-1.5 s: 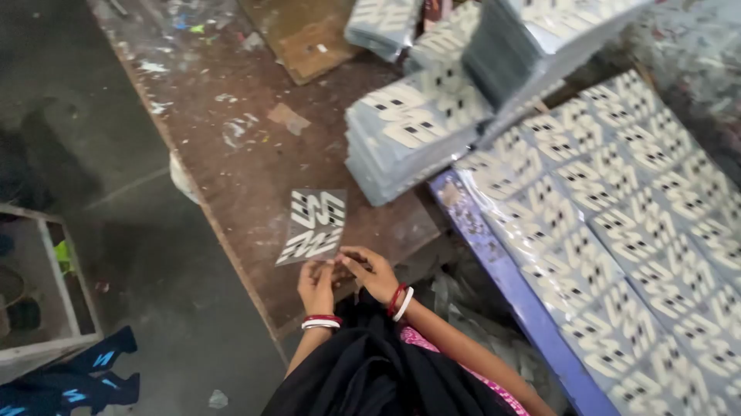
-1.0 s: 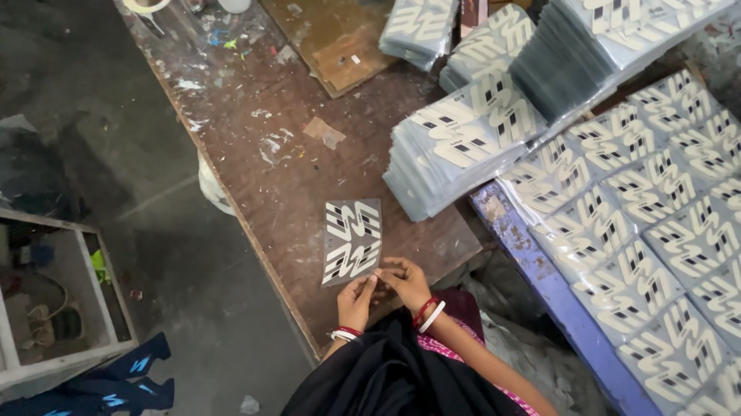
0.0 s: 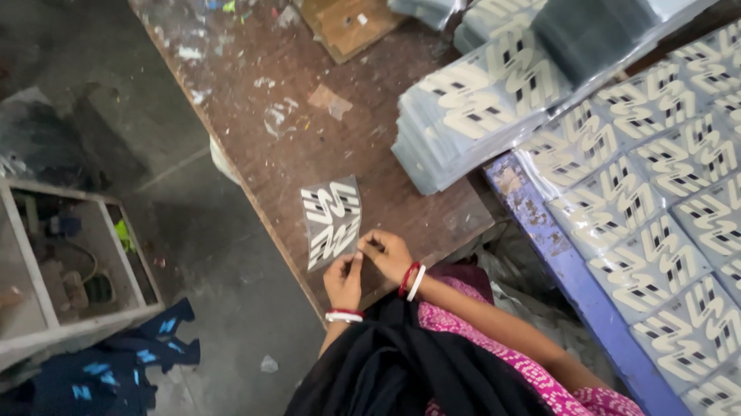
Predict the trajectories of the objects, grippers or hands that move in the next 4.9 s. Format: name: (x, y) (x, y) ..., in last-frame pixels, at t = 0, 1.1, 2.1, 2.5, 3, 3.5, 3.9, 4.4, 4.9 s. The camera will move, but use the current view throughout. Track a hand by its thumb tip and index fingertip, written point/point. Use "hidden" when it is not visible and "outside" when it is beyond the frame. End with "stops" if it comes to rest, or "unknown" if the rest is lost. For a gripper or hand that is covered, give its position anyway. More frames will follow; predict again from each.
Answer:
clear sheet with white logos: (331, 222) (343, 166) outside outside outside outside hidden hidden hidden
left hand: (358, 256)/(358, 257) (365, 245)/(363, 243) (570, 205)/(564, 202) (650, 249)/(650, 241) (674, 247)/(673, 240) (675, 273)/(675, 267) (548, 265)/(538, 261) (403, 249)/(395, 249) (348, 238)/(342, 240)
right hand: (362, 246)/(363, 247) (388, 196)/(388, 196) outside outside outside (727, 294)/(725, 291) (526, 255)/(526, 242) (412, 243)/(408, 230) (385, 221)/(384, 214)

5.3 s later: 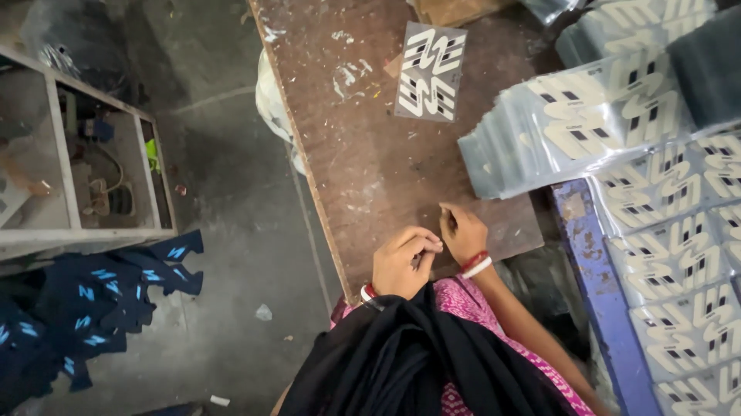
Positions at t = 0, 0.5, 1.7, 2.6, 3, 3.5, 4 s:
clear sheet with white logos: (431, 72) (399, 52) hidden outside outside outside outside
left hand: (435, 247)/(434, 246) (373, 215)/(366, 216) (542, 308)/(544, 303) (604, 363)/(612, 357) (604, 364)/(614, 357) (601, 369)/(610, 362) (573, 351)/(574, 340)
right hand: (447, 211)/(446, 204) (392, 53)/(390, 42) outside outside (714, 366)/(720, 375) (718, 363)/(728, 374) (728, 372)/outside

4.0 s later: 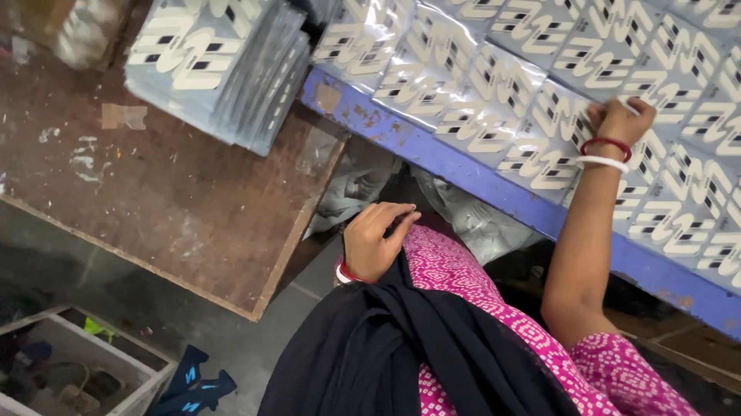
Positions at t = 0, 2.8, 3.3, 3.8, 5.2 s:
clear sheet with white logos: hidden (168, 88) (306, 98) (604, 119) (504, 194)
left hand: (417, 215)/(409, 206) (116, 285)/(103, 286) (131, 273)/(123, 270) (293, 266)/(289, 259) (385, 291)/(389, 279)
right hand: (612, 99)/(631, 98) (124, 43)/(124, 34) unknown

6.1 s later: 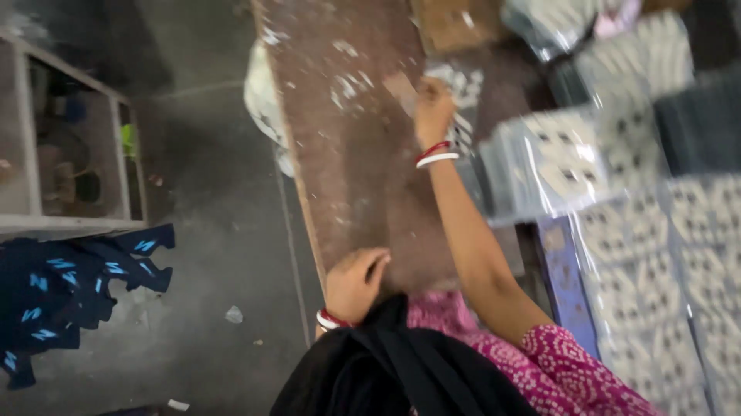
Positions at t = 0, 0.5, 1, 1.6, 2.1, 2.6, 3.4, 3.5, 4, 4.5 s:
clear sheet with white logos: (456, 110) (448, 127) (430, 133) (572, 173) outside outside hidden hidden hidden hidden
left hand: (385, 260)/(385, 252) (374, 227)/(372, 220) (390, 238)/(392, 228) (500, 324)/(499, 315) (632, 407)/(634, 403) outside (600, 400)/(607, 394) (604, 401)/(608, 394) (581, 369)/(572, 362) (442, 290)/(444, 288)
right hand: (426, 95)/(424, 87) (433, 88)/(437, 81) (408, 97)/(413, 89) (669, 244)/(720, 226) outside outside outside outside (688, 361)/(698, 359) (435, 225)/(436, 218)

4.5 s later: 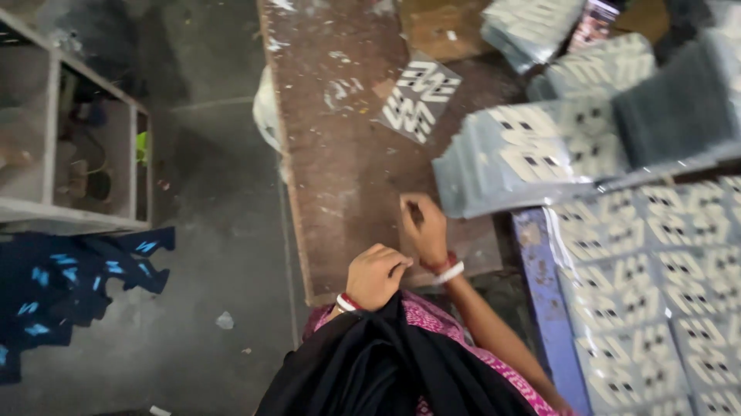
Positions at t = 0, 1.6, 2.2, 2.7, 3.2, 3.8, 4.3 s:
clear sheet with white logos: (418, 97) hidden outside outside outside stops
left hand: (406, 265)/(408, 263) (365, 223)/(366, 220) (498, 334)/(515, 341) (534, 398)/(542, 391) (536, 387)/(541, 382) (469, 335)/(474, 330) (346, 238)/(345, 231)

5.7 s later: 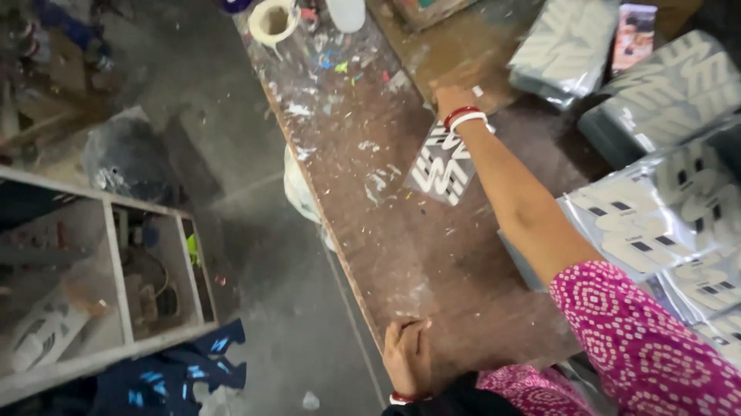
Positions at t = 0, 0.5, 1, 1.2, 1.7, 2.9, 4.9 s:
clear sheet with white logos: (443, 162) (593, 343) outside outside outside hidden outside
left hand: (422, 329)/(423, 321) (476, 339)/(478, 336) outside outside outside (479, 404)/(478, 398) outside

